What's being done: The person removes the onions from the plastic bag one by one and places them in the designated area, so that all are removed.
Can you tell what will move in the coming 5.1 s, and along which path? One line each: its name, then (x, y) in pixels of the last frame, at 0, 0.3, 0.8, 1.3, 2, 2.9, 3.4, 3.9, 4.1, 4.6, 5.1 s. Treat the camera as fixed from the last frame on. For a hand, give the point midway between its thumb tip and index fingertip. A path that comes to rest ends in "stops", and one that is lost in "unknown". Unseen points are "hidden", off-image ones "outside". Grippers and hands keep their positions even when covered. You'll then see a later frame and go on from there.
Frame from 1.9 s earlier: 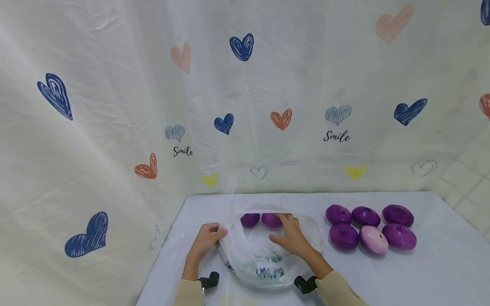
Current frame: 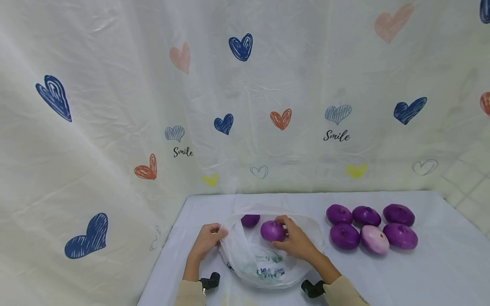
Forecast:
purple onion: (273, 231) (277, 233) (289, 233) (306, 230) (329, 231) (348, 240) (349, 248) (349, 254) (350, 255) stops
right hand: (280, 234) (284, 235) (297, 237) (316, 233) (340, 235) (360, 242) (359, 250) (359, 255) (360, 256) stops

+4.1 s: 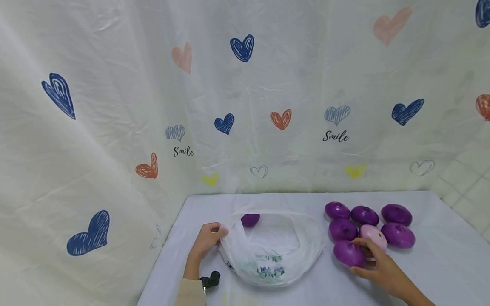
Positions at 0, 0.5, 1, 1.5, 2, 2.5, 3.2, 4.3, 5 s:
right hand: (359, 256) (360, 257) (361, 257) (361, 257) (362, 253) (330, 238) (269, 231) (256, 220) (259, 221)

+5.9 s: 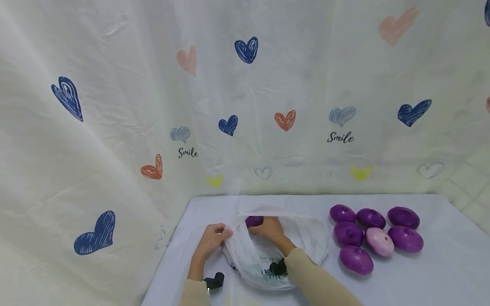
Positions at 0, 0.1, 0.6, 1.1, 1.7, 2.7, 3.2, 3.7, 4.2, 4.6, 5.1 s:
dark purple onion: (254, 221) (256, 222) (269, 236) (287, 243) (316, 240) (361, 242) (391, 254) (402, 264) (400, 270) (397, 273) (395, 271)
right hand: (261, 222) (262, 226) (275, 237) (294, 242) (324, 241) (370, 242) (402, 254) (412, 261) (411, 269) (408, 271) (405, 270)

